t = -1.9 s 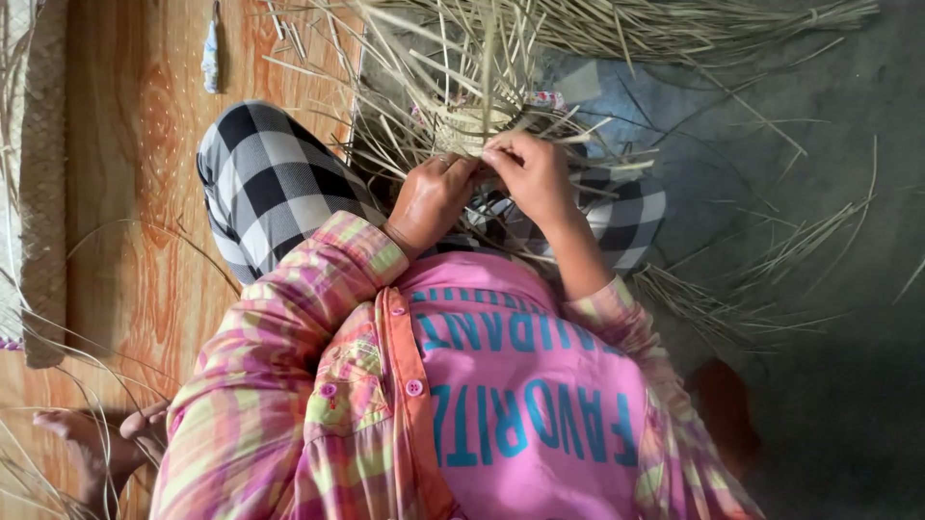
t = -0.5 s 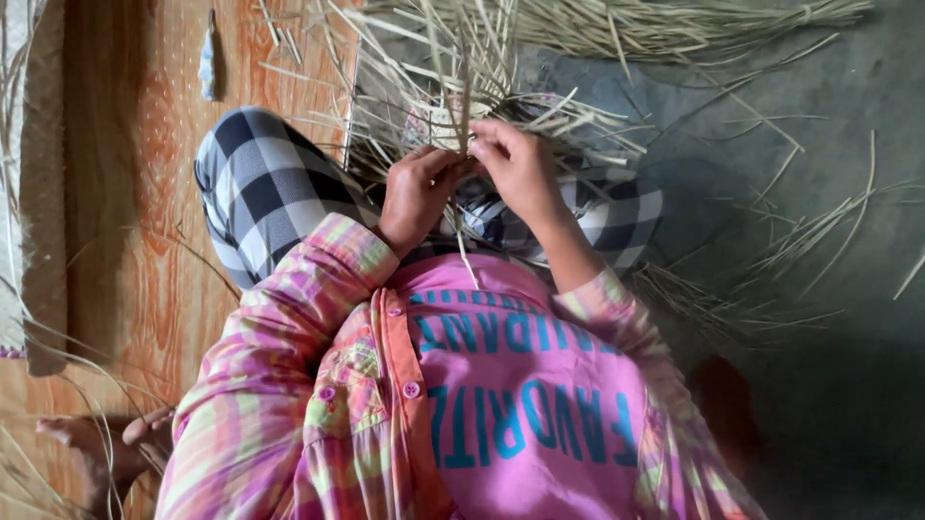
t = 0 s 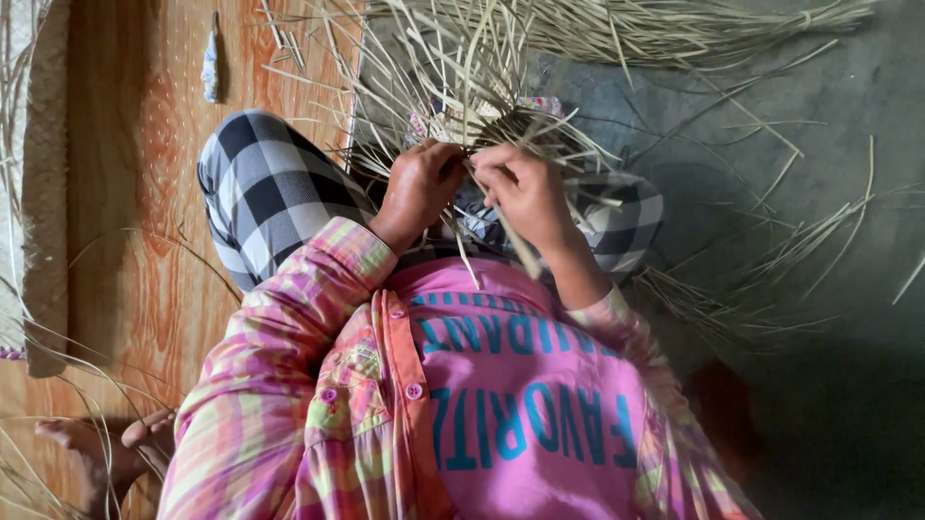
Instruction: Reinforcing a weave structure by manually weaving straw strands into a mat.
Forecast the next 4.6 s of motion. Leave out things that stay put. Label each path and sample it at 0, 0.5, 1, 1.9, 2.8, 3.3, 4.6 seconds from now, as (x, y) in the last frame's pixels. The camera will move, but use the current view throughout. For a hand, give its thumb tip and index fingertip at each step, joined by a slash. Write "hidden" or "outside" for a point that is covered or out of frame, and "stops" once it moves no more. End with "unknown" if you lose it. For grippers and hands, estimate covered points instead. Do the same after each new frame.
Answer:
left hand: (467, 170)/(463, 154) (455, 157)/(453, 149) (464, 170)/(458, 163) (459, 154)/(452, 148) (447, 152)/(448, 142) (442, 150)/(438, 150) (457, 175)/(459, 168)
right hand: (479, 169)/(471, 167) (483, 177)/(482, 164) (472, 166)/(468, 164) (484, 186)/(475, 182) (462, 156)/(456, 143) (413, 221)/(407, 230) (479, 176)/(463, 166)

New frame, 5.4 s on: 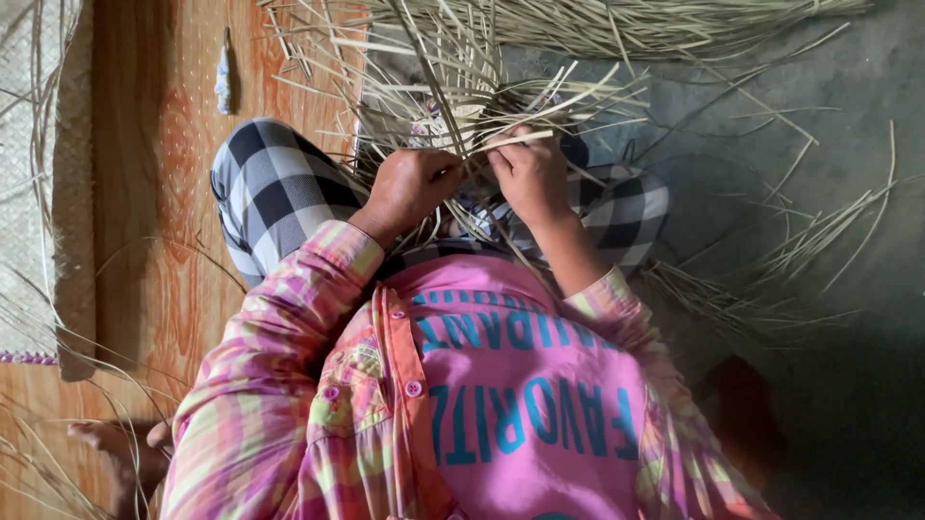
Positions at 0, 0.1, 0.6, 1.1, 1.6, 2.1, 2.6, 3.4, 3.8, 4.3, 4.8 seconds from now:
left hand: (459, 168)/(461, 165) (458, 165)/(456, 160) (466, 178)/(456, 176) (462, 176)/(448, 181) (464, 178)/(458, 179) (460, 171)/(461, 167) (469, 161)/(470, 169) (465, 165)/(465, 156) (462, 159)/(463, 153) (468, 176)/(475, 173) (489, 192)/(488, 198)
right hand: (486, 152)/(486, 146) (493, 148)/(497, 146) (478, 167)/(471, 169) (494, 158)/(493, 156) (481, 163)/(475, 164) (468, 161)/(472, 157) (473, 157)/(479, 151) (491, 174)/(492, 156) (508, 165)/(503, 164) (487, 166)/(480, 163) (470, 158)/(489, 169)

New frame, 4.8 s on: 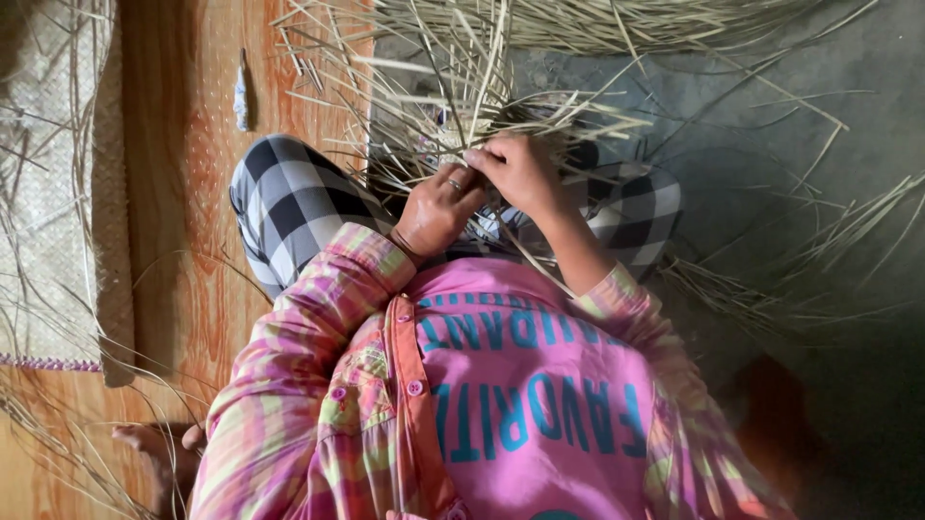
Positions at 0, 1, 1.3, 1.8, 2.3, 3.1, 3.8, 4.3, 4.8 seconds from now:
left hand: (482, 188)/(483, 194) (464, 163)/(459, 155) (460, 159)/(462, 153) (467, 174)/(466, 164) (474, 173)/(462, 174) (456, 162)/(446, 159) (469, 163)/(458, 156) (458, 151)/(449, 145) (460, 162)/(461, 146)
right hand: (467, 157)/(487, 167) (476, 181)/(474, 184) (488, 183)/(483, 169) (487, 160)/(477, 162) (472, 148)/(473, 151) (474, 175)/(469, 177) (464, 151)/(465, 146) (474, 171)/(464, 171) (468, 154)/(463, 148)

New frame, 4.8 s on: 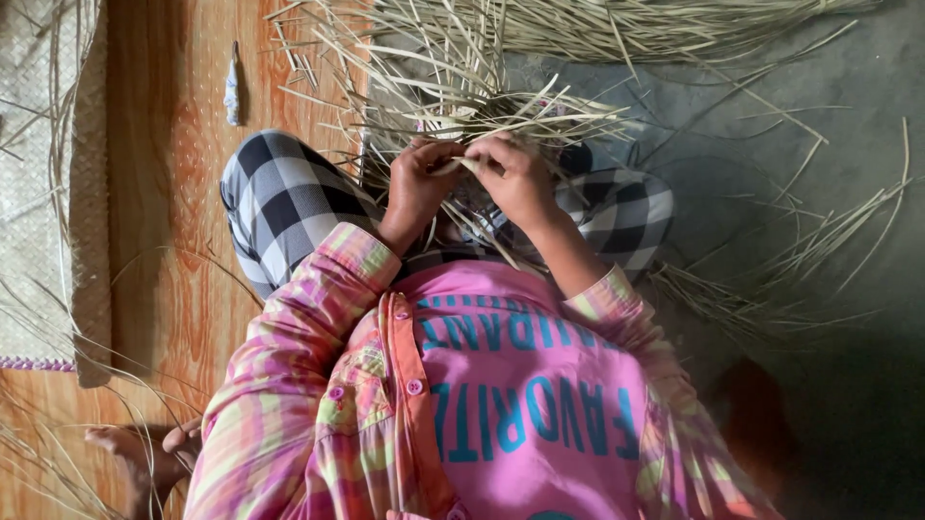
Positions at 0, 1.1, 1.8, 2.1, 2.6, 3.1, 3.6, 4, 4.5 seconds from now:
left hand: (460, 165)/(461, 149) (432, 159)/(445, 158) (464, 179)/(459, 172) (461, 187)/(457, 179) (458, 187)/(451, 183) (462, 188)/(449, 187) (459, 186)/(451, 186) (461, 187)/(445, 194) (446, 171)/(453, 171)
right hand: (469, 157)/(465, 151) (448, 196)/(461, 202) (470, 183)/(468, 171) (484, 166)/(483, 160) (485, 169)/(488, 166) (468, 171)/(463, 172) (463, 175)/(467, 171) (471, 177)/(469, 175) (464, 173)/(469, 172)

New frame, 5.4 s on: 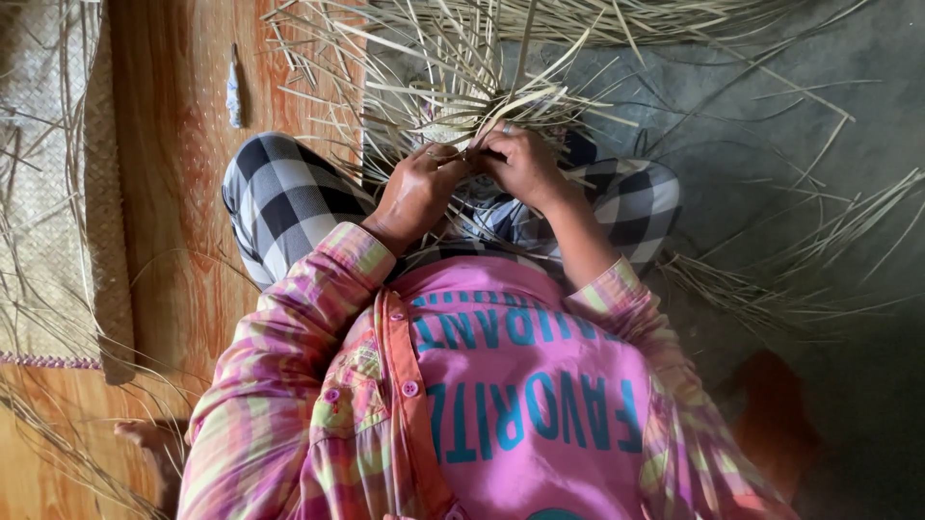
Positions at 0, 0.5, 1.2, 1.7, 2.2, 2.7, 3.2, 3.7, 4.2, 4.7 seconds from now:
partly woven straw piece with loose strands: (465, 116) (462, 112) (457, 109) (449, 107) (458, 107) (452, 109) (446, 108) (448, 113) (453, 123) (446, 125)
left hand: (462, 167)/(471, 165) (454, 161)/(461, 156) (457, 153)/(464, 144) (456, 157)/(471, 154) (458, 155)/(458, 144) (454, 155)/(454, 145) (447, 161)/(450, 153) (449, 165)/(453, 154) (442, 170)/(445, 160) (432, 164)/(435, 156)
right hand: (471, 160)/(479, 159) (462, 180)/(471, 167) (456, 159)/(461, 143) (462, 157)/(466, 149) (473, 151)/(472, 148) (471, 138)/(475, 135) (457, 147)/(455, 143) (452, 149)/(452, 144) (458, 189)/(454, 193) (452, 185)/(449, 182)

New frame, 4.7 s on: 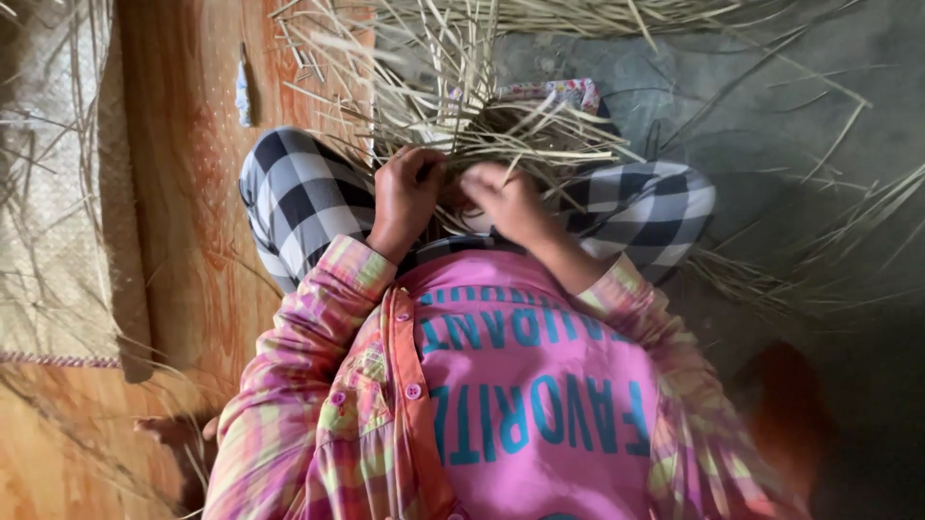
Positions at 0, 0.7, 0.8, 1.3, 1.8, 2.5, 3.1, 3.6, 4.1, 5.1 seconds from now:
partly woven straw piece with loose strands: (454, 127) (449, 111) (450, 108) (455, 126) (459, 126) (461, 123) (459, 118) (455, 131) (470, 128) (459, 116)
left hand: (441, 168)/(444, 159) (455, 178)/(445, 169) (454, 183)/(442, 175) (438, 185)/(438, 177) (452, 174)/(452, 170) (457, 169)/(451, 176) (456, 168)/(445, 172) (437, 170)/(431, 170) (458, 171)/(448, 181) (455, 154)/(442, 157)
right hand: (463, 187)/(460, 184) (445, 159)/(451, 152) (441, 152)/(451, 151) (471, 215)/(472, 216) (470, 197)/(474, 196) (469, 165)/(464, 154) (473, 188)/(473, 176) (531, 197)/(483, 247) (469, 260)/(472, 264) (460, 154)/(445, 145)

